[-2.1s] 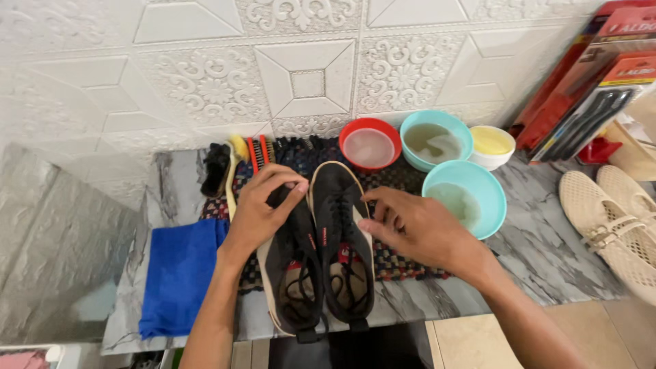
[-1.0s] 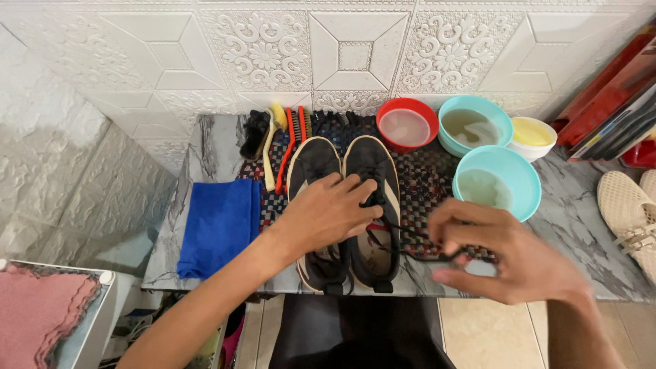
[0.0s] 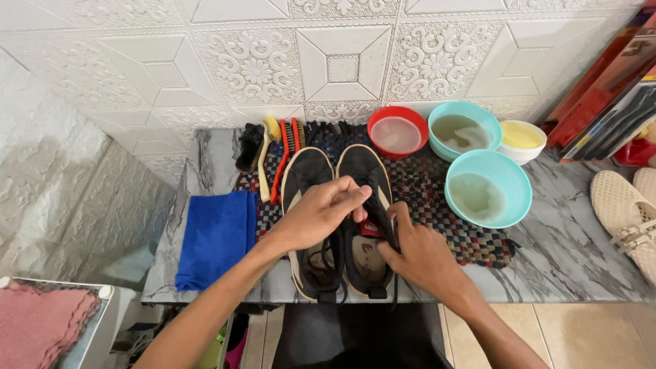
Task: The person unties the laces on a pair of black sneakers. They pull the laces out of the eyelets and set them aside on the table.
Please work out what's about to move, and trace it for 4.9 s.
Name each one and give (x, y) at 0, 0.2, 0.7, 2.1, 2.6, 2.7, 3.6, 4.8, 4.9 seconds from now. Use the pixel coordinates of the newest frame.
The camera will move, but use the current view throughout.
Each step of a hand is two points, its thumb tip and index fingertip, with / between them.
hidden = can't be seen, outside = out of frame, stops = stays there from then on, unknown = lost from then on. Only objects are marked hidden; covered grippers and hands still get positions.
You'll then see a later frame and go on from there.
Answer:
black shoelace: (368, 197) (350, 193) (345, 200) (354, 204) (357, 192) (358, 189) (371, 210) (368, 200) (367, 197)
left hand: (367, 190)/(359, 212) (361, 199)/(344, 197) (315, 168)/(346, 160) (350, 227)/(324, 222) (372, 209)/(361, 211) (351, 188)/(342, 194) (372, 201)/(365, 218) (362, 219)/(363, 197) (359, 202)/(352, 215)
right hand: (385, 241)/(390, 221) (384, 246)/(394, 222) (385, 247)/(394, 232) (377, 244)/(380, 212) (384, 252)/(390, 220) (386, 253)/(388, 223) (381, 226)/(371, 215) (415, 218)/(403, 228) (414, 313)/(387, 283)

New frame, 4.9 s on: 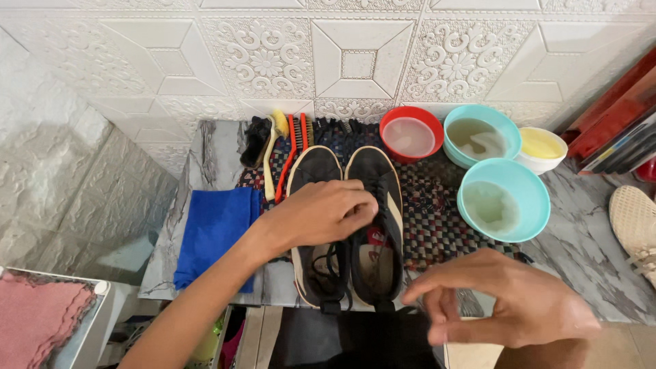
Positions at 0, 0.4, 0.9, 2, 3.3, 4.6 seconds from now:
black sneaker: (375, 228) (373, 228) (374, 228) (385, 227) (376, 243) (382, 234)
black shoelace: (380, 205) (372, 216) (374, 211) (401, 207) (429, 219) (372, 217)
left hand: (371, 210)/(363, 222) (372, 205)/(359, 215) (360, 205)/(353, 208) (364, 203)/(350, 212) (354, 218)/(355, 199) (359, 238)/(360, 218)
right hand: (431, 340)/(401, 304) (380, 227)/(378, 213) (385, 221)/(386, 218) (433, 186)/(427, 181) (474, 198)/(513, 234) (414, 258)/(405, 227)

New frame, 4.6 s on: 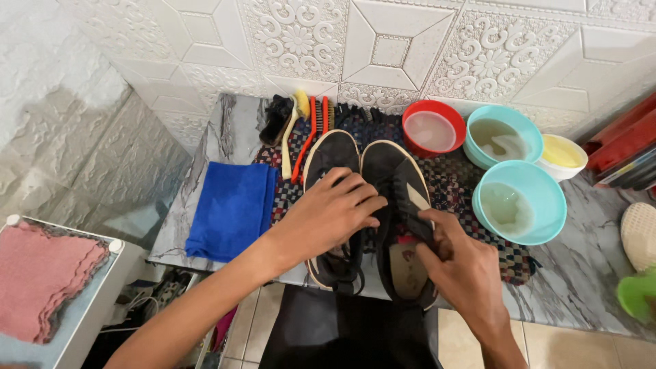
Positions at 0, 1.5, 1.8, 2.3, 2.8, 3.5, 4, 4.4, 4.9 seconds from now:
black sneaker: (400, 221) (359, 114) (347, 120) (347, 116) (353, 120) (358, 134) (357, 136) (354, 137) (352, 139)
black shoelace: (394, 203) (352, 110) (330, 141) (338, 128) (355, 147) (330, 153) (317, 129) (309, 116) (289, 144)
left hand: (378, 223)/(381, 202) (353, 117)/(345, 117) (329, 106)/(326, 127) (354, 101)/(350, 104) (359, 144)/(364, 143) (345, 132)/(348, 107) (316, 101)/(312, 77) (289, 86)/(293, 91) (235, 90)/(272, 133)
right hand: (428, 248)/(423, 218) (386, 145)/(385, 152) (385, 148)/(392, 147) (385, 150)/(395, 159) (390, 158)/(402, 161) (401, 167)/(406, 168) stops

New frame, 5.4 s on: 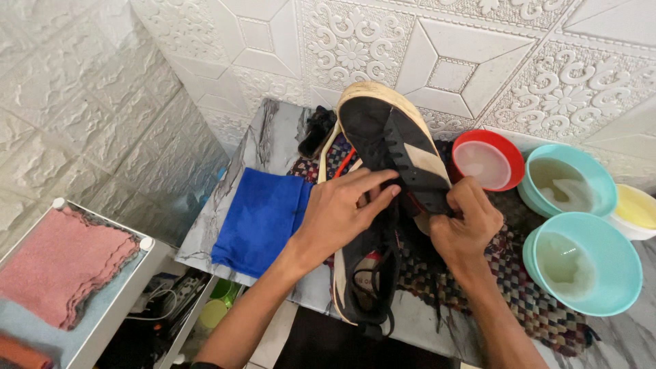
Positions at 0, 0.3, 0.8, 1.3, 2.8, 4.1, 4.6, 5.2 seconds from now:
black sneaker: (398, 162) (392, 167) (389, 173) (410, 164) (399, 175) (409, 173) (407, 173) (404, 175)
black shoelace: (394, 184) (383, 186) (340, 187) (331, 170) (377, 183) (381, 184) (379, 167) (385, 191)
left hand: (395, 190)/(398, 174) (385, 186)/(387, 187) (327, 166)/(306, 176) (304, 128)/(295, 147) (367, 197)/(372, 196) (393, 147)/(393, 142) (371, 132)/(382, 120) (406, 157)/(426, 148)
right hand: (447, 203)/(453, 215) (453, 197)/(455, 215) (449, 195)/(453, 214) (474, 212)/(482, 214) (457, 203)/(462, 209) (453, 206)/(460, 214) (455, 207)/(461, 216) (454, 212)/(459, 217)

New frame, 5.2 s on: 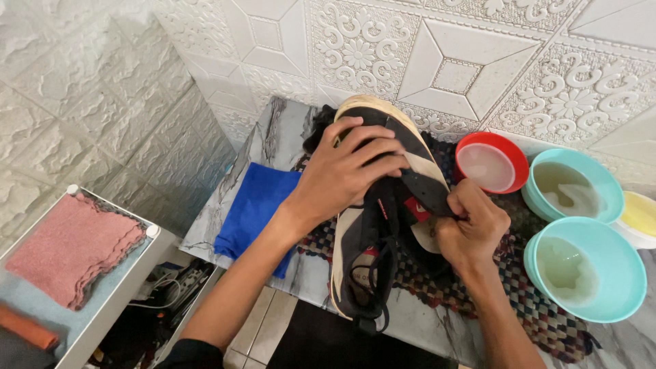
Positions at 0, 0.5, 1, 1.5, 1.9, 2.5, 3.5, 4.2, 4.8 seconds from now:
black sneaker: (404, 176) (404, 177) (399, 178) (401, 172) (402, 171) (401, 186) (401, 181) (405, 173) (418, 172)
black shoelace: (381, 190) (380, 187) (266, 142) (381, 186) (389, 194) (348, 209) (297, 176) (356, 206) (321, 177)
left hand: (403, 156)/(423, 148) (394, 157)/(402, 150) (220, 73)/(223, 81) (376, 177)/(385, 165) (394, 185)/(400, 175) (346, 205)/(320, 212) (215, 117)/(246, 170) (375, 197)/(370, 197) (290, 160)/(288, 181)
right hand: (452, 214)/(457, 219) (451, 215)/(457, 222) (455, 224)/(467, 219) (454, 214)/(457, 223) (454, 210)/(461, 221) (482, 225)/(496, 227) (471, 201)/(475, 227) (466, 206)/(472, 226) (478, 206)/(487, 224)

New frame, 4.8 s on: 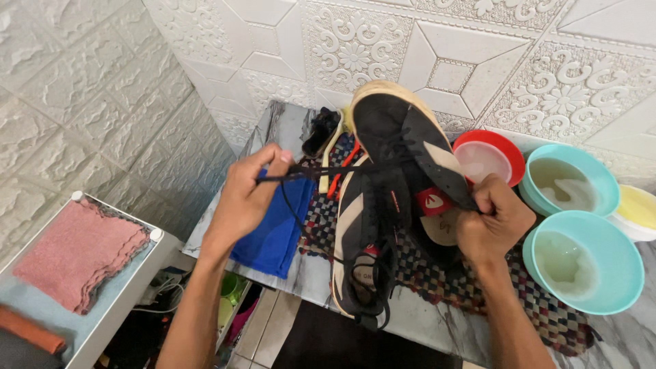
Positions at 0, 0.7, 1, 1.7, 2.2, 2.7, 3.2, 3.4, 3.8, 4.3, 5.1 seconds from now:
black sneaker: (415, 168) (402, 173) (398, 169) (406, 173) (406, 179) (397, 172) (397, 172) (392, 176) (400, 177) (405, 166) (402, 176)
black shoelace: (320, 174) (328, 249) (342, 218) (361, 220) (370, 195) (362, 176) (321, 142) (333, 153) (374, 187) (384, 190) (359, 205)
left hand: (289, 158)/(287, 179) (396, 172)/(378, 154) (369, 142)/(361, 145) (407, 156)/(413, 144) (374, 115)/(377, 112) (344, 93)/(341, 97) (275, 62)/(278, 76) (292, 74)/(297, 79) (379, 145)/(387, 147) (382, 167)/(391, 160) (371, 186)/(341, 189)
right hand: (474, 200)/(483, 217) (452, 208)/(461, 222) (456, 209)/(465, 221) (454, 208)/(464, 222) (451, 209)/(462, 227) (454, 210)/(462, 226) (454, 213)/(463, 228) (454, 218)/(464, 232) (457, 213)/(463, 228) (463, 209)/(467, 224) (477, 196)/(483, 215)

